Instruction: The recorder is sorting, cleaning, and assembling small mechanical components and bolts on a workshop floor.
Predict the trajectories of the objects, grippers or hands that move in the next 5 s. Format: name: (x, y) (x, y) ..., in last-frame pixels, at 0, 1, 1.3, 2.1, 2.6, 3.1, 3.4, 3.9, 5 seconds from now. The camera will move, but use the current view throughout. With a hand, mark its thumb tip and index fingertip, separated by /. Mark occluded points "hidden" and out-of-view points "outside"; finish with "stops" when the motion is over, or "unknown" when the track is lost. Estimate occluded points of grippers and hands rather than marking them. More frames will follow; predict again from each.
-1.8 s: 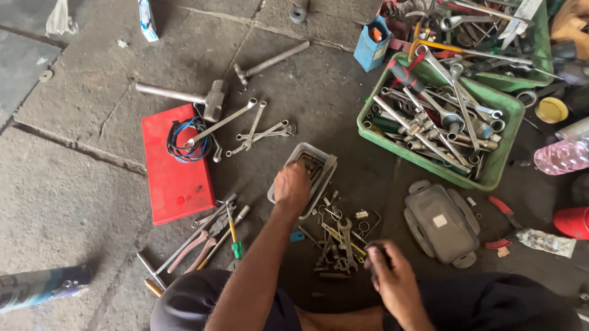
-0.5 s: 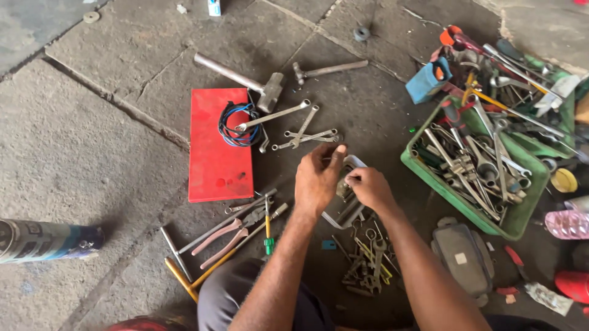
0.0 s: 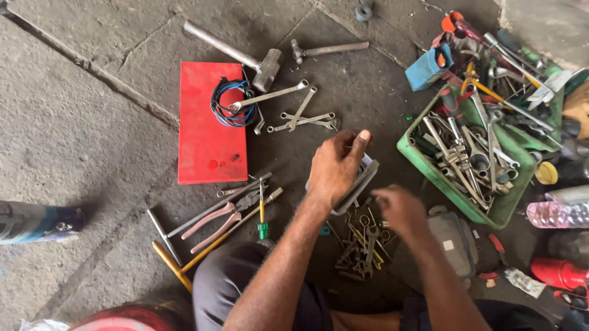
black mechanical part: (347, 147) (441, 230) (432, 203) (427, 212) (328, 139) (332, 124) (338, 136) hidden (400, 217)
flat grey metal tool: (357, 188) (357, 188) (357, 188) (357, 188) (357, 188) (357, 188) (357, 188) (357, 188) (367, 175)
left hand: (366, 134)/(363, 144) (419, 208)/(416, 206) (432, 213)/(429, 215) (412, 197)/(406, 213) (348, 129)/(336, 127) (348, 117)/(344, 114) (356, 123)/(353, 121) (367, 141)/(361, 139) (379, 188)/(375, 194)
right hand: (379, 195)/(378, 191) (470, 203)/(441, 199) (439, 205)/(428, 201) (439, 195)/(427, 195) (352, 172)/(352, 164) (348, 164)/(354, 160) (364, 214)/(362, 204) (359, 218)/(365, 214) (381, 214)/(382, 211)

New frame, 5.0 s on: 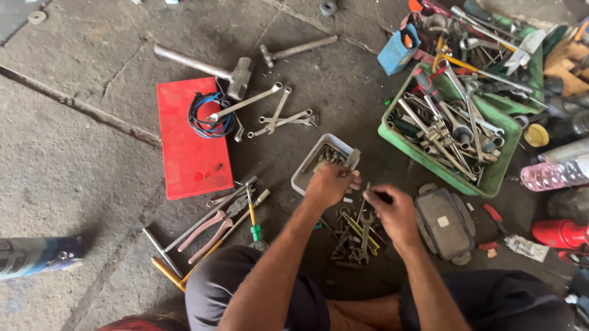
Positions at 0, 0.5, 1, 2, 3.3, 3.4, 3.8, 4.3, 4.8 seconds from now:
black mechanical part: (382, 198) (383, 193) (384, 189) (355, 217) (372, 297) (373, 298) (375, 298) stops
long silver bolt: hidden hidden (346, 178) (349, 162) hidden hidden hidden hidden hidden
flat grey metal tool: (351, 163) hidden hidden (341, 170) stops
left hand: (357, 173)/(355, 179) (352, 153)/(344, 150) (354, 154)/(350, 159) (333, 138)/(341, 143) (330, 162)/(320, 161) (327, 163)/(320, 163) (320, 162)/(318, 164) stops
right hand: (363, 198)/(365, 195) (349, 208)/(349, 204) (371, 190)/(371, 183) (360, 203)/(355, 189) (378, 287)/(378, 286) (378, 287)/(380, 287) (380, 287)/(384, 291) (380, 287)/(382, 290) (382, 287)/(387, 290)

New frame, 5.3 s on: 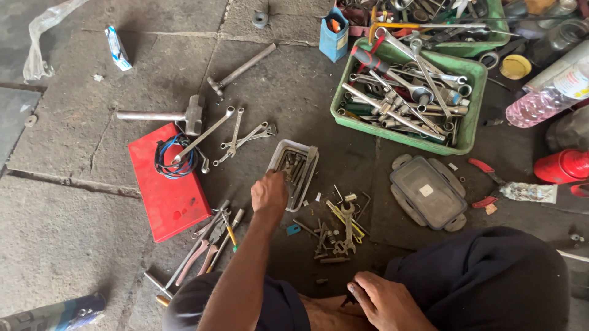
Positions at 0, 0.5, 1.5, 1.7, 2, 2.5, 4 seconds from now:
black mechanical part: (350, 297) (350, 297) (354, 213) (354, 197) (324, 218) (329, 229) (332, 228)
left hand: (279, 184)/(281, 181) (289, 185)/(279, 176) (286, 189)/(286, 181) (301, 206)/(299, 191) (331, 219)/(333, 199) (333, 232)/(339, 232) (316, 203)/(337, 207)
right hand: (352, 287)/(360, 286) (351, 288)/(359, 287) (357, 210)/(339, 194) (346, 204)/(346, 187) (348, 219)/(353, 204) (345, 221)/(347, 216) (327, 226)/(332, 218)

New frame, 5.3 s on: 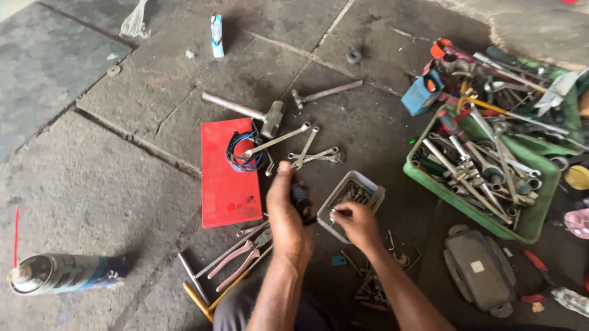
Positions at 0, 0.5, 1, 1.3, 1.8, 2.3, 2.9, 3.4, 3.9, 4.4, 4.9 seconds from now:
black mechanical part: (299, 197) (306, 179) (320, 212) (372, 228) (306, 204) (291, 193) (296, 192) (326, 193) (401, 230) (305, 188) (304, 182)
silver bolt: hidden hidden (372, 242) (375, 216) (402, 217) hidden hidden hidden hidden hidden hidden
left hand: (282, 168)/(297, 181) (315, 171)/(306, 157) (309, 187)/(326, 198) (376, 224)/(383, 229) (280, 175)/(305, 192) (268, 166)/(289, 176) (273, 163)/(296, 170) (324, 176)/(326, 173) (396, 212)/(392, 222) (285, 164)/(305, 176) (285, 164)/(304, 172)
right hand: (334, 213)/(335, 207) (347, 245)/(350, 243) (390, 251)/(391, 248) (387, 248)/(387, 248) (404, 237)/(396, 229) (335, 215)/(341, 207) (346, 203)/(346, 195) (374, 257)/(375, 256) (421, 193)/(414, 195) (338, 207)/(338, 205) (333, 211)/(336, 206)

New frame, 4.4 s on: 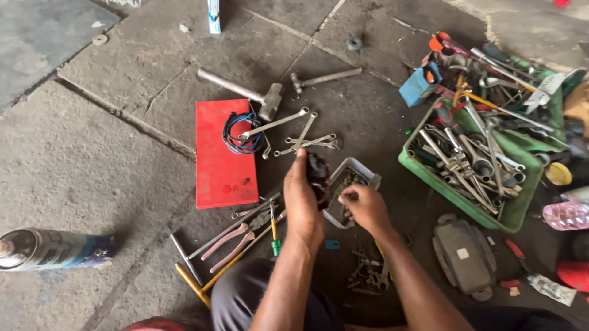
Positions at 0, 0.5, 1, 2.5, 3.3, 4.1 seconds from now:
black mechanical part: (317, 177) (315, 170) (315, 169) (368, 201) (295, 171) (298, 167)
left hand: (297, 152)/(317, 164) (297, 151)/(316, 161) (297, 150)/(320, 160) (357, 164)/(354, 180) (270, 145)/(294, 154) (273, 142)/(301, 156)
right hand: (339, 199)/(339, 197) (333, 203)/(335, 198) (346, 215)/(337, 206) (377, 200)/(379, 188) (317, 284)/(308, 274) (345, 213)/(343, 209)

